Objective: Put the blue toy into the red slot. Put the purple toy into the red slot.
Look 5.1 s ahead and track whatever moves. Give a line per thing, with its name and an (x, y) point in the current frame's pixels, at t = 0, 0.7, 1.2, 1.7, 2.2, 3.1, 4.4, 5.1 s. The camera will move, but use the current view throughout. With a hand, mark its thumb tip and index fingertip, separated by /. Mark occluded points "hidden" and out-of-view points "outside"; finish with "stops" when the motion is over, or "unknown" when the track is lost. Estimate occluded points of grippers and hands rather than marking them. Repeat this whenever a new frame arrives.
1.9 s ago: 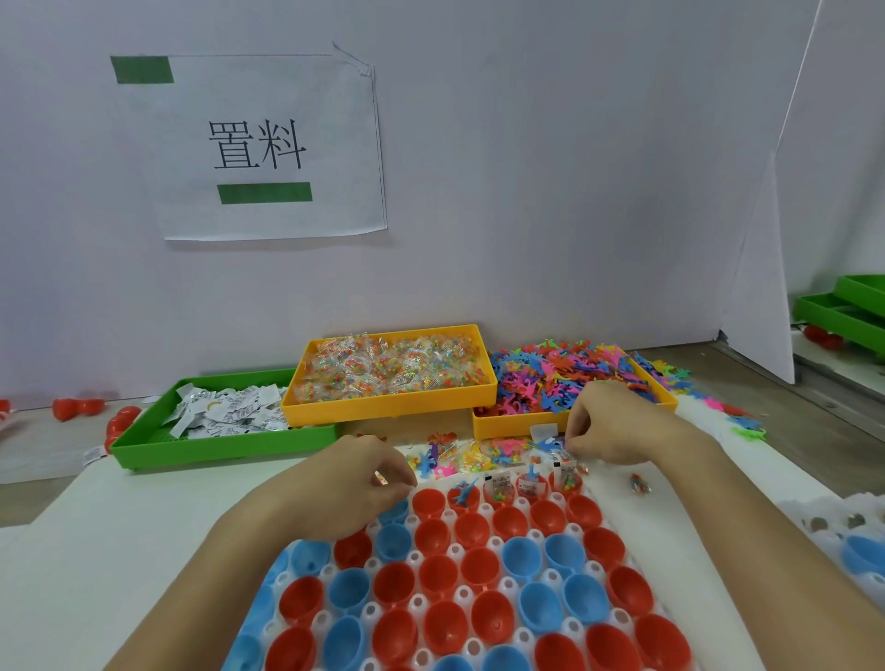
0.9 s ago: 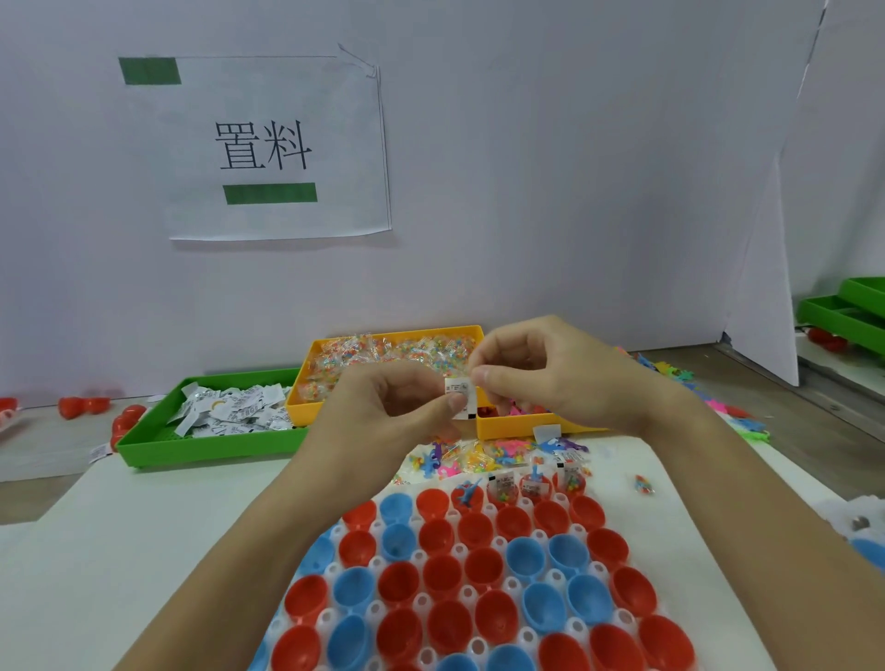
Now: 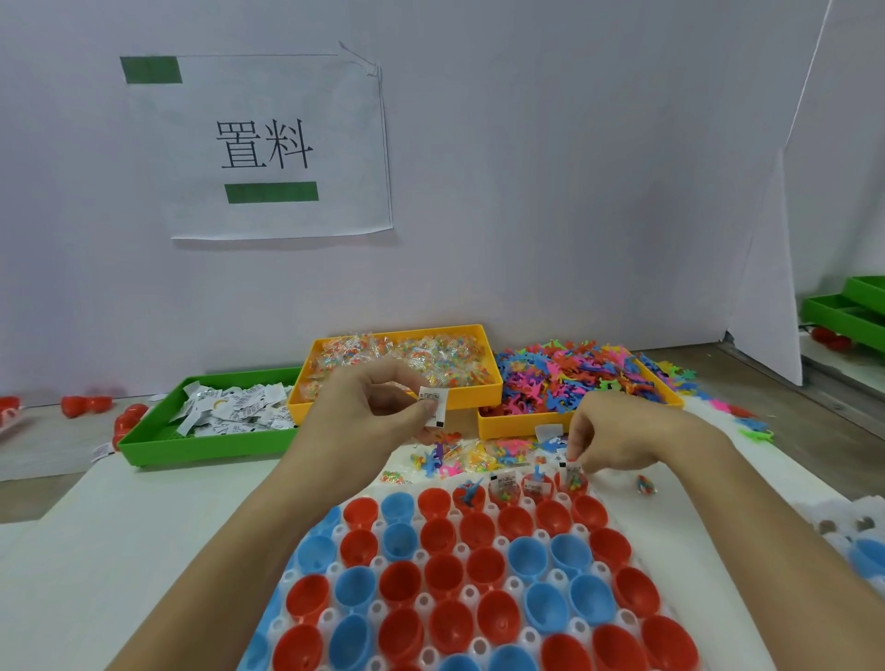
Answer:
white printed sachet: (434, 405) (414, 397) (414, 400) (414, 404) hidden hidden (432, 427) (467, 490)
clear bag of small parts: (579, 468) (518, 394) (447, 402) (445, 397) (436, 398) (466, 482) (468, 496) hidden
left hand: (433, 403)/(433, 399) (409, 391)/(435, 396) (458, 408)/(462, 418) (441, 404)/(445, 403) (450, 402)/(454, 420) (419, 410)/(431, 412) (455, 443)/(436, 394) (442, 442)/(442, 415)
right hand: (575, 465)/(563, 465) (503, 409)/(506, 387) (445, 420)/(440, 387) (447, 389)/(446, 407) (447, 394)/(441, 391) (460, 458)/(454, 462) (435, 417)/(426, 428) (456, 469)/(451, 469)

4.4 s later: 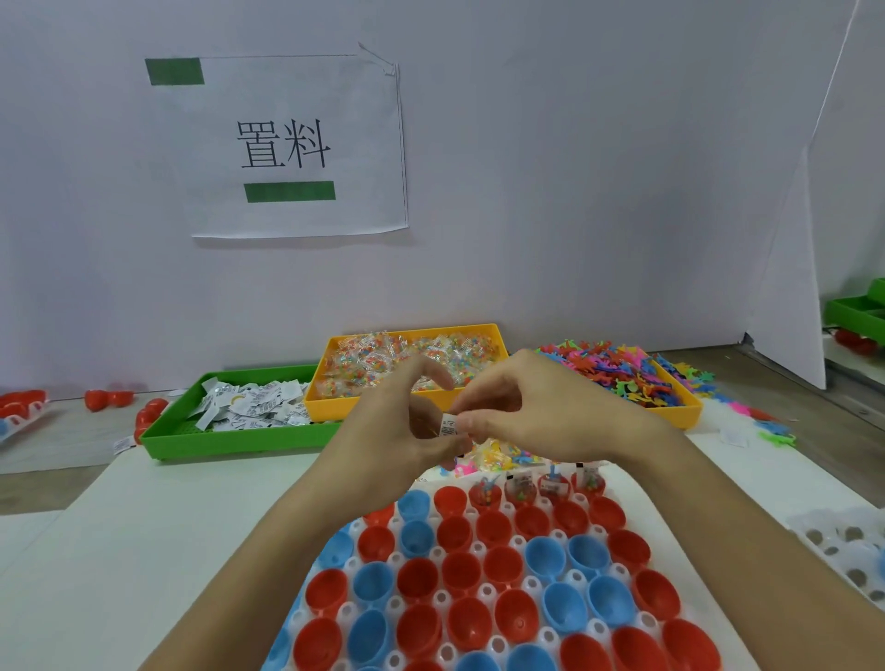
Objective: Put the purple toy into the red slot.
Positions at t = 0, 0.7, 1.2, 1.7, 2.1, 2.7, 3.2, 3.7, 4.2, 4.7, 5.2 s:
white printed sachet: (449, 425) (483, 488) stops
purple plastic toy: (595, 446) (595, 446) (595, 446) (595, 446) (597, 445) (589, 420) (458, 435) (450, 430) (453, 454) (447, 498) (447, 498)
white printed sachet: hidden hidden hidden hidden hidden hidden hidden hidden hidden (584, 455) (572, 409)
left hand: (473, 441)/(454, 392) (459, 440)/(459, 413) (450, 434)/(453, 417) (405, 442)/(427, 451) (419, 465)/(438, 477) (427, 467)/(440, 472) (464, 429)/(472, 427) (454, 435)/(453, 435) (449, 466)/(451, 467) (455, 481)/(454, 482) (444, 438)/(450, 444)
right hand: (452, 415)/(444, 426) (472, 468)/(468, 467) (474, 490)/(475, 487) (533, 398)/(529, 412) (597, 436)/(592, 439) (591, 433)/(603, 437) (456, 435)/(460, 430) (459, 404)/(450, 405) (560, 401)/(561, 408) (587, 457)/(579, 445) (560, 414)/(587, 417)

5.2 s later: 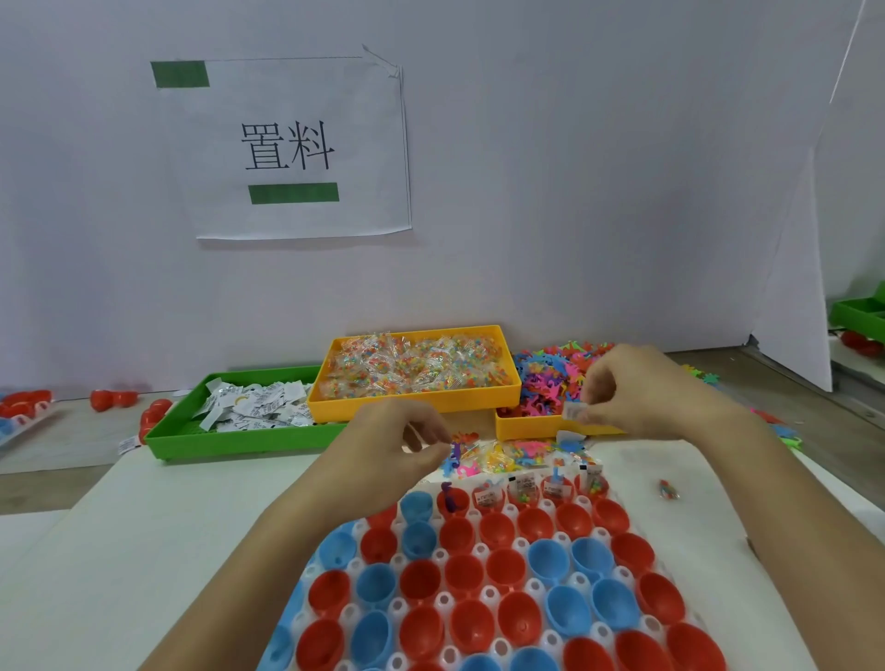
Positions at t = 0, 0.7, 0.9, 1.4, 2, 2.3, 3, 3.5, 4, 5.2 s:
white printed sachet: (575, 411) (461, 447) (457, 444) (454, 482) (455, 495) stops
clear bag of yellow parts: hidden hidden hidden hidden hidden hidden (494, 451) (493, 438) (451, 407) (444, 384)
left hand: (447, 440)/(453, 446) (461, 453)/(462, 448) (455, 452)/(454, 456) (454, 462)/(452, 474) (443, 475)/(443, 488) (448, 473)/(449, 470) (461, 474)/(455, 458) (447, 436)/(446, 433) (454, 404)/(456, 396) (451, 383)/(436, 374)
right hand: (564, 416)/(590, 419) (460, 432)/(450, 413) (453, 438)/(455, 439) (455, 465)/(455, 470) (453, 452)/(453, 457) (492, 413)/(493, 426) (483, 422)/(494, 464) (482, 401)/(510, 435) (453, 397)/(448, 374) (452, 384)/(443, 376)

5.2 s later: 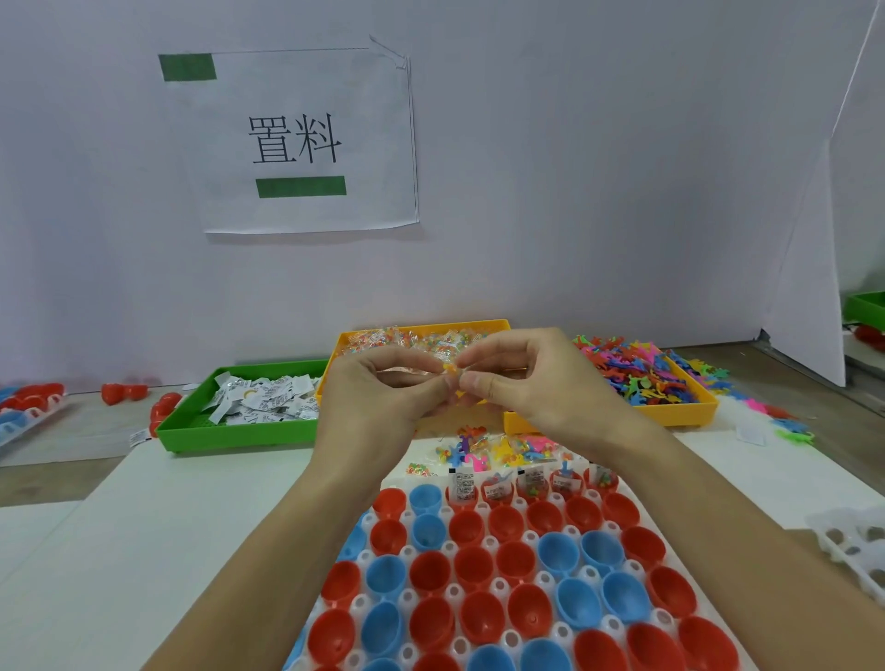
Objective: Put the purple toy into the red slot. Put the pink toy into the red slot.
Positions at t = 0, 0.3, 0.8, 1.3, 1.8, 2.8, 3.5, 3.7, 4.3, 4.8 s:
clear bag of yellow parts: (454, 376) (460, 374) (454, 381) (459, 416) (467, 480) (463, 493) stops
left hand: (461, 375)/(446, 367) (470, 383)/(465, 361) (457, 379)/(449, 372) (462, 428)/(452, 425) (436, 419)/(439, 414) (449, 449)/(453, 448) (479, 475)/(478, 472) (480, 466)/(479, 460) (471, 440)/(476, 446) (460, 433)/(473, 440)
right hand: (461, 377)/(453, 369) (459, 388)/(463, 375) (468, 379)/(457, 383) (467, 406)/(459, 406) (468, 457)/(451, 466) (477, 442)/(457, 449) (604, 432)/(605, 438) (594, 441)/(589, 444) (596, 431)/(595, 440) (587, 416)/(584, 426)

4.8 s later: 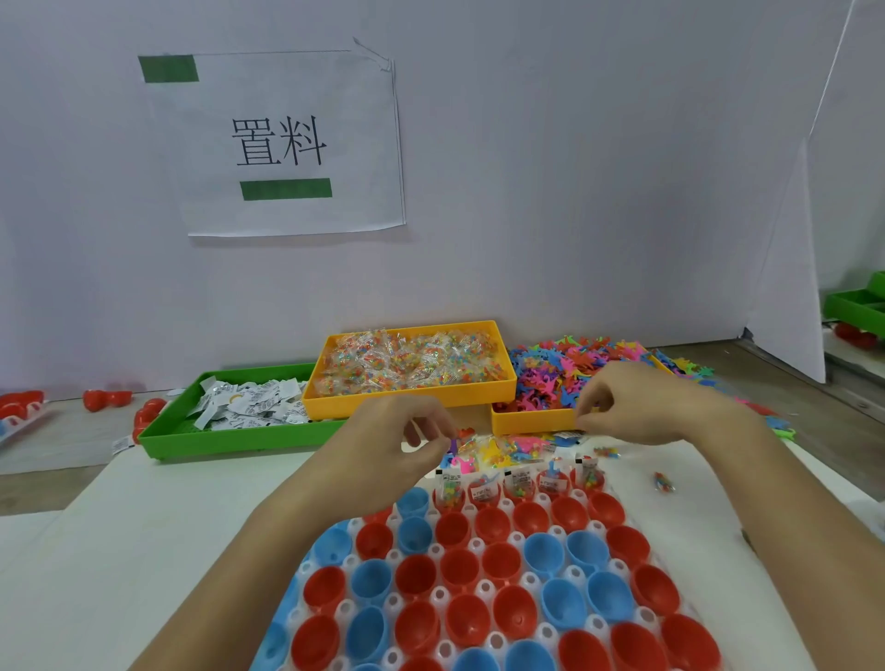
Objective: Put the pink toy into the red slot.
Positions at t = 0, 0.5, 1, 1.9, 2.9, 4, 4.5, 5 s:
pink plastic toy: (527, 444) (524, 444) (494, 413) (408, 480) (410, 498) stops
white printed sachet: hidden hidden hidden (564, 459) (565, 453) (447, 428) (398, 466) (417, 489)
left hand: (447, 435)/(459, 442) (439, 433)/(461, 444) (459, 421)/(467, 411) (415, 461)/(419, 462) (430, 438)/(426, 447) (459, 423)/(460, 414) (406, 452)/(420, 445) (431, 472)/(429, 456)
right hand: (574, 416)/(570, 426) (516, 429)/(549, 453) (494, 427)/(493, 422) (498, 362)/(493, 354) (558, 433)/(558, 432) (473, 382)/(461, 391) (500, 358)/(489, 372) (518, 351)/(507, 365)

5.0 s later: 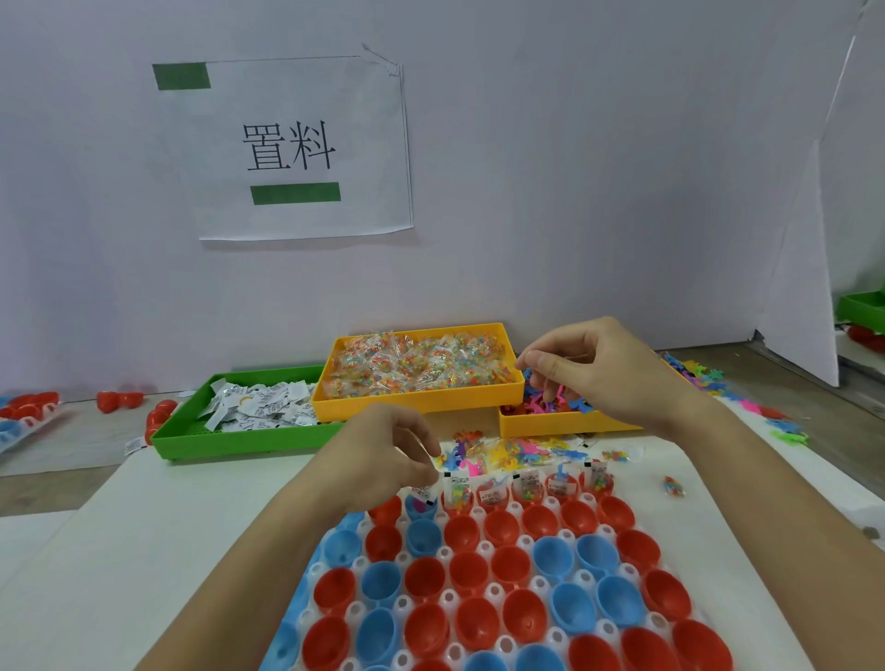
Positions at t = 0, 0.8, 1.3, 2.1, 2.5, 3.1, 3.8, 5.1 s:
clear bag of small parts: (614, 455) (614, 455) (614, 454) (535, 404) (464, 395) (454, 396) hidden (420, 493)
left hand: (439, 474)/(437, 459) (427, 493)/(433, 472) (432, 498)/(440, 470) (456, 416)/(459, 416) (471, 412)/(468, 377) (457, 407)/(461, 389) (441, 481)/(435, 473) (434, 470)/(426, 462)
right hand: (526, 354)/(515, 368) (568, 351)/(561, 365) (609, 447)/(608, 447) (531, 401)/(538, 403) (470, 389)/(471, 385) (458, 399)/(449, 396) (496, 374)/(482, 378) (576, 430)/(572, 434)

